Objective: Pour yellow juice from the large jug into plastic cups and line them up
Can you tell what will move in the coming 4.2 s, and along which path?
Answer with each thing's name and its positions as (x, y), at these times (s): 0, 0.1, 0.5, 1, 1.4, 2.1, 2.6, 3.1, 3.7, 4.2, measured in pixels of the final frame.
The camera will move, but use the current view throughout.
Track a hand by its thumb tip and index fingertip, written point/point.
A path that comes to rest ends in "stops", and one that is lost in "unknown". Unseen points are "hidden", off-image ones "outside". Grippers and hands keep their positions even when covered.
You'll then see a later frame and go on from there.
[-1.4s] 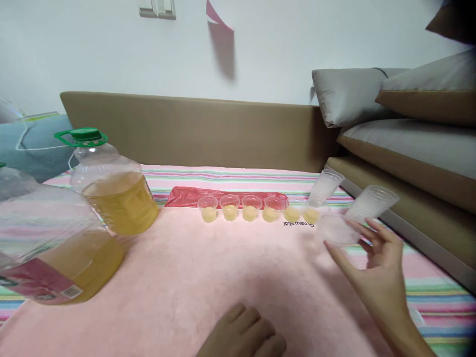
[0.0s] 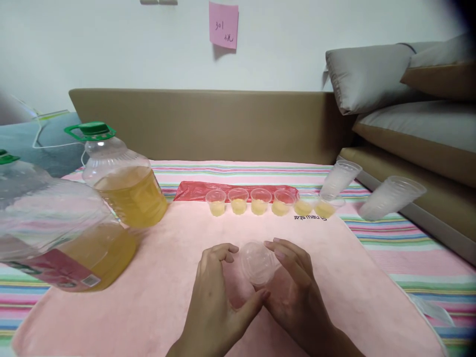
clear plastic cup: (258, 264) (258, 265) (257, 265) (250, 260) (241, 247) (242, 260) (241, 262) (245, 266) stops
clear plastic cup: (261, 266) (260, 267) (259, 268) (271, 264) (307, 236) (414, 226) (411, 228) (407, 231) stops
left hand: (257, 285)/(234, 255) (258, 284)/(234, 255) (255, 282)/(234, 258) (249, 280)/(225, 258) (234, 267)/(208, 252) (238, 273)/(220, 244) (238, 273)/(222, 243) (244, 279)/(229, 247) (215, 245)/(208, 243) (209, 246)/(207, 239)
right hand: (275, 274)/(277, 255) (273, 274)/(276, 256) (270, 275)/(274, 256) (274, 269)/(275, 248) (298, 240)/(316, 214) (391, 223)/(451, 226) (385, 224)/(440, 227) (404, 215)/(449, 219) (252, 276)/(265, 239) (249, 274)/(260, 240)

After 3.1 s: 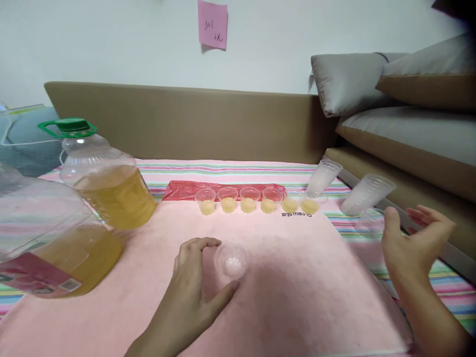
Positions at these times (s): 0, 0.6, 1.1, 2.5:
clear plastic cup: (231, 263) (234, 260) (233, 261) (248, 258)
left hand: (231, 276)/(217, 245) (202, 244)/(195, 242) (196, 245)/(195, 238) (208, 250)/(203, 240)
right hand: (376, 210)/(413, 212) (238, 272)/(251, 236) (235, 270)/(246, 238) (244, 268)/(264, 226)

